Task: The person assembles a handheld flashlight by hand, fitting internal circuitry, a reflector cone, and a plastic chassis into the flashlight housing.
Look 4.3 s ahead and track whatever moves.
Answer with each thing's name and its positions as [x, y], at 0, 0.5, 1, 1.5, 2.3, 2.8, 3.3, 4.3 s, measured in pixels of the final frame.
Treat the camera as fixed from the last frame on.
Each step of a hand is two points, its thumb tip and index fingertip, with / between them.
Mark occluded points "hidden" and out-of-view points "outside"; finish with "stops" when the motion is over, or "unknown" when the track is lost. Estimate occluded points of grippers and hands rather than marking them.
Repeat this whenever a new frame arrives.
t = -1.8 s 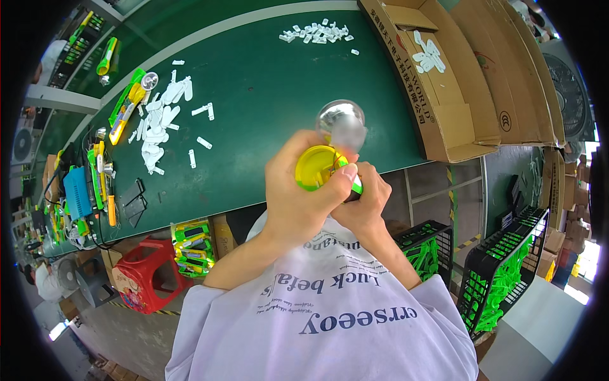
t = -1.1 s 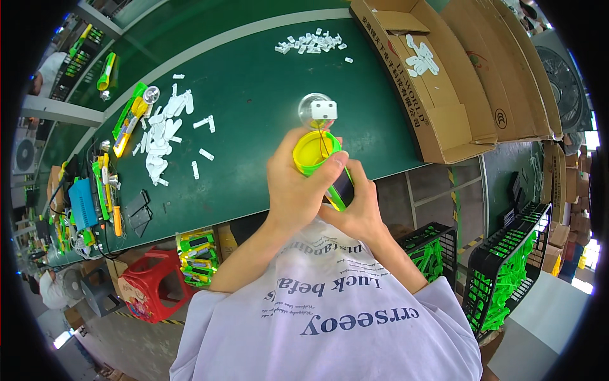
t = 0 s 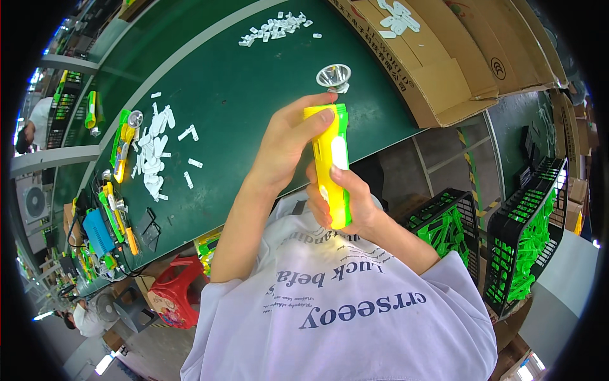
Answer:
yellow and green flashlight with wired reflector: [332, 165] [327, 156] [337, 151] [370, 147] [382, 137] [385, 138] [380, 139] [375, 143]
small white plastic switch piece: [317, 35] [317, 35] [317, 35] [315, 44] [310, 61] [291, 59] [274, 52] [274, 52]
left hand: [326, 107]/[334, 100] [319, 101]/[329, 100] [343, 103]/[341, 105] [313, 40]/[315, 33] [310, 54]/[313, 55] [287, 52]/[292, 55] [264, 43]/[258, 36] [251, 50]/[250, 48]
right hand: [332, 165]/[311, 177] [319, 168]/[307, 168] [330, 174]/[312, 156] [360, 179]/[351, 160] [377, 166]/[361, 149] [379, 167]/[362, 152] [370, 169]/[359, 152] [363, 173]/[354, 155]

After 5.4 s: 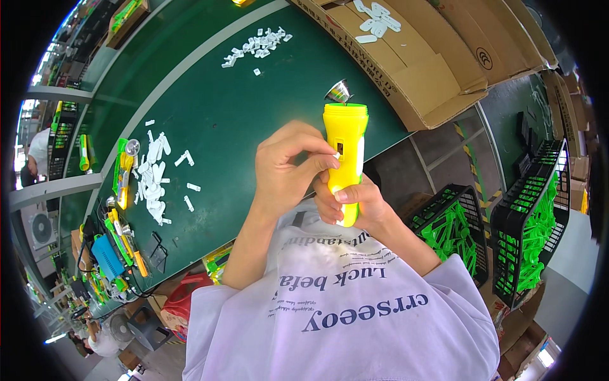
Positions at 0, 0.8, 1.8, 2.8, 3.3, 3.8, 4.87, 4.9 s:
yellow and green flashlight with wired reflector: [346, 162] [343, 170] [321, 143] [325, 143] [319, 143] [326, 143] [311, 156] [306, 145]
left hand: [334, 160]/[329, 153] [337, 157]/[321, 119] [325, 149]/[291, 134] [333, 150]/[296, 133] [324, 148]/[292, 134] [329, 150]/[298, 133] [286, 162]/[264, 136] [288, 175]/[271, 151]
right hand: [339, 198]/[327, 178] [331, 208]/[321, 187] [324, 165]/[334, 143] [326, 163]/[344, 149] [324, 164]/[339, 143] [332, 162]/[345, 140] [318, 169]/[302, 152] [313, 165]/[292, 151]

